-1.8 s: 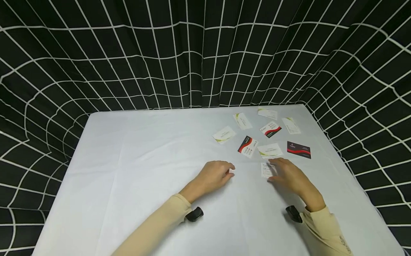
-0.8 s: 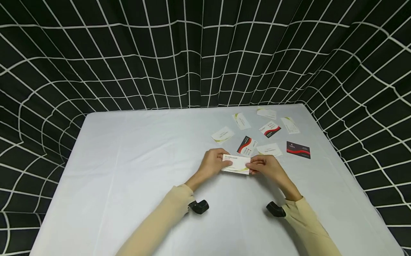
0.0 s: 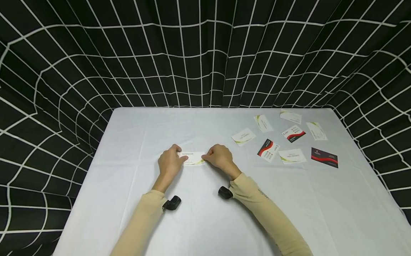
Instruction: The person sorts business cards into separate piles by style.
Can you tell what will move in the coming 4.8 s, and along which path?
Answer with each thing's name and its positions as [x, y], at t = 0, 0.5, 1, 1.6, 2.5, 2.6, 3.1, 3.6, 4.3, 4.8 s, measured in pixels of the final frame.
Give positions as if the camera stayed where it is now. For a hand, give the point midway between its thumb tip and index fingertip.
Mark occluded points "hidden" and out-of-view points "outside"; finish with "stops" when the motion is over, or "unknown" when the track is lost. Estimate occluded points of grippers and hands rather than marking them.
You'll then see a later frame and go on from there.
white and gold business card: [292, 156] [292, 156] [294, 157] [297, 158] [215, 158] [203, 159] [192, 158] stops
left hand: [188, 155] [190, 156] [250, 154] [296, 159] [214, 152] [203, 153] [190, 152] [190, 154] [228, 146] [244, 143]
right hand: [209, 159] [210, 158] [277, 145] [303, 161] [226, 157] [220, 156] [208, 156] [208, 158] [248, 136] [256, 139]

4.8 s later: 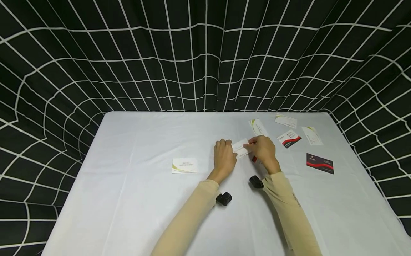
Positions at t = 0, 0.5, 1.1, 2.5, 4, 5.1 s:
white and gold business card: [241, 148] [205, 159] [184, 165] [186, 165] [186, 165] hidden
white and gold business card: [258, 128] [258, 128] [258, 128] [256, 125] [224, 157] [179, 169]
left hand: [238, 148] [204, 151] [181, 158] [198, 158] [223, 151] [182, 161]
right hand: [250, 144] [222, 160] [200, 163] [252, 130] [230, 152] [201, 164]

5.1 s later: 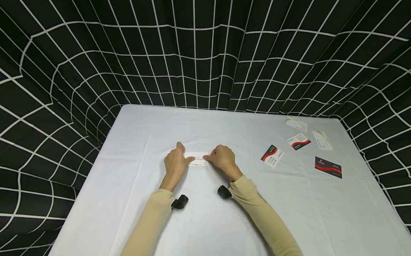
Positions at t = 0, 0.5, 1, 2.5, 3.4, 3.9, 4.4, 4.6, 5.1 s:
white and gold business card: [322, 140] [322, 140] [324, 137] [231, 157] [197, 159] stops
left hand: [194, 155] [205, 156] [253, 158] [232, 150] [195, 155] [195, 155] [225, 153] [244, 156] [252, 150]
right hand: [212, 160] [226, 154] [314, 144] [241, 157] [208, 157] [214, 151] [304, 126] [307, 126] [297, 125]

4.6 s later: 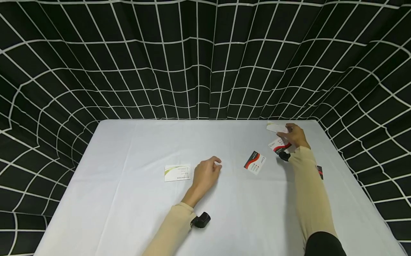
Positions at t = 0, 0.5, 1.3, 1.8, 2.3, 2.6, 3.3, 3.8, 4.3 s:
white and gold business card: [277, 127] [270, 127] [194, 158] [177, 169] stops
red, black and white business card: [279, 145] [274, 147] [261, 170] [261, 170] [261, 170] [261, 170] [261, 172] [221, 171] [218, 171]
left hand: [225, 165] [234, 158] [196, 152] [174, 165] [177, 167] [203, 164] [260, 165] [220, 166] [214, 169]
right hand: [287, 130] [276, 129] [205, 156] [189, 164] [194, 168] [235, 164] [268, 171] [232, 166] [228, 170]

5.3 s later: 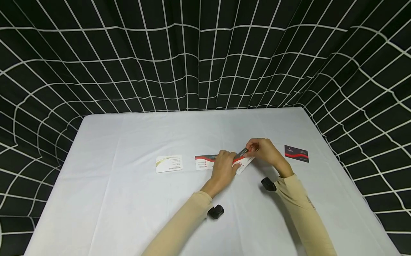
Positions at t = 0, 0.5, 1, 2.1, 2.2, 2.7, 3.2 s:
red, black and white business card: [243, 160] [211, 159] [209, 161] [208, 161] [208, 161] hidden hidden
black business card with red stripe: [296, 154] [296, 154] [296, 154] [283, 152] [268, 154] [213, 160] [209, 161]
left hand: [241, 158] [211, 154] [206, 158] [249, 163] [247, 161] [213, 155] [208, 159]
right hand: [249, 152] [227, 157] [222, 160] [293, 155] [279, 158] [227, 162] [226, 164]

